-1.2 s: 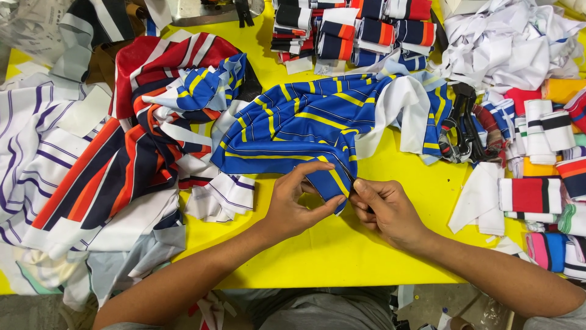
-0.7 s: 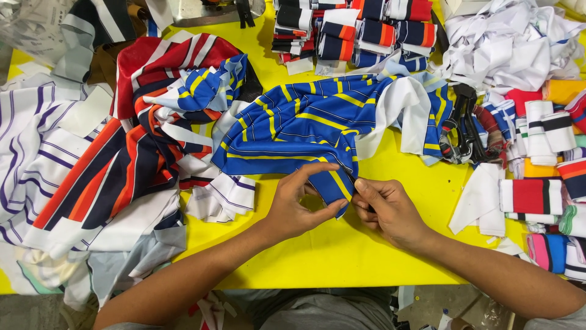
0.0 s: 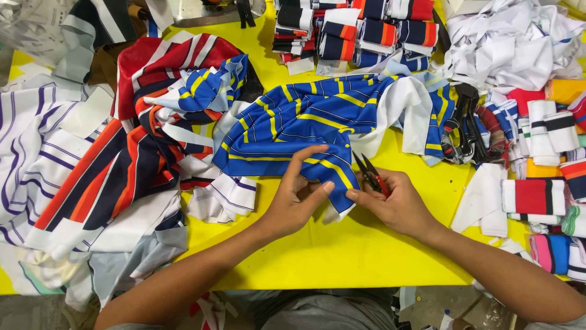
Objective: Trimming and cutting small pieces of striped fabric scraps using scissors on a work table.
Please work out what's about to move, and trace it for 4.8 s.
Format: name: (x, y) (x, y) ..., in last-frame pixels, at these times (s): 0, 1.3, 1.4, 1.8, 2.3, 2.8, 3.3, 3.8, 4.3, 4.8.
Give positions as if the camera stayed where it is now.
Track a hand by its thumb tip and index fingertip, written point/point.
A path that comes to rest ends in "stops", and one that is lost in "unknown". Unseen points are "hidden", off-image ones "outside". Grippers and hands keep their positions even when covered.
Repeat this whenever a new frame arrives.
black and red thread snips: (372, 176) (387, 174) (379, 173) (358, 178) (359, 181) (353, 183) stops
left hand: (334, 186)/(325, 147) (327, 177)/(314, 165) (319, 169)/(310, 160) (316, 170)/(307, 142) (323, 178)/(313, 139) (323, 183)/(313, 142) (327, 187)/(317, 144) stops
right hand: (349, 192)/(366, 203) (361, 190)/(370, 199) (363, 183)/(367, 198) (360, 170)/(347, 198) (364, 166)/(367, 207) (356, 173)/(369, 204) (353, 178)/(367, 207) (354, 178)/(367, 208) (355, 185)/(339, 198) (355, 186)/(337, 193)

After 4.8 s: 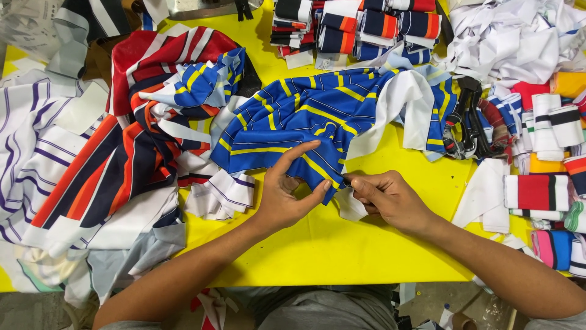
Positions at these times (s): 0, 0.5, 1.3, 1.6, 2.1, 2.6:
right hand: (354, 182)/(336, 189) (352, 179)/(345, 201) (355, 182)/(335, 179) (352, 182)/(333, 180) (355, 181)/(337, 184) (354, 182)/(337, 191)

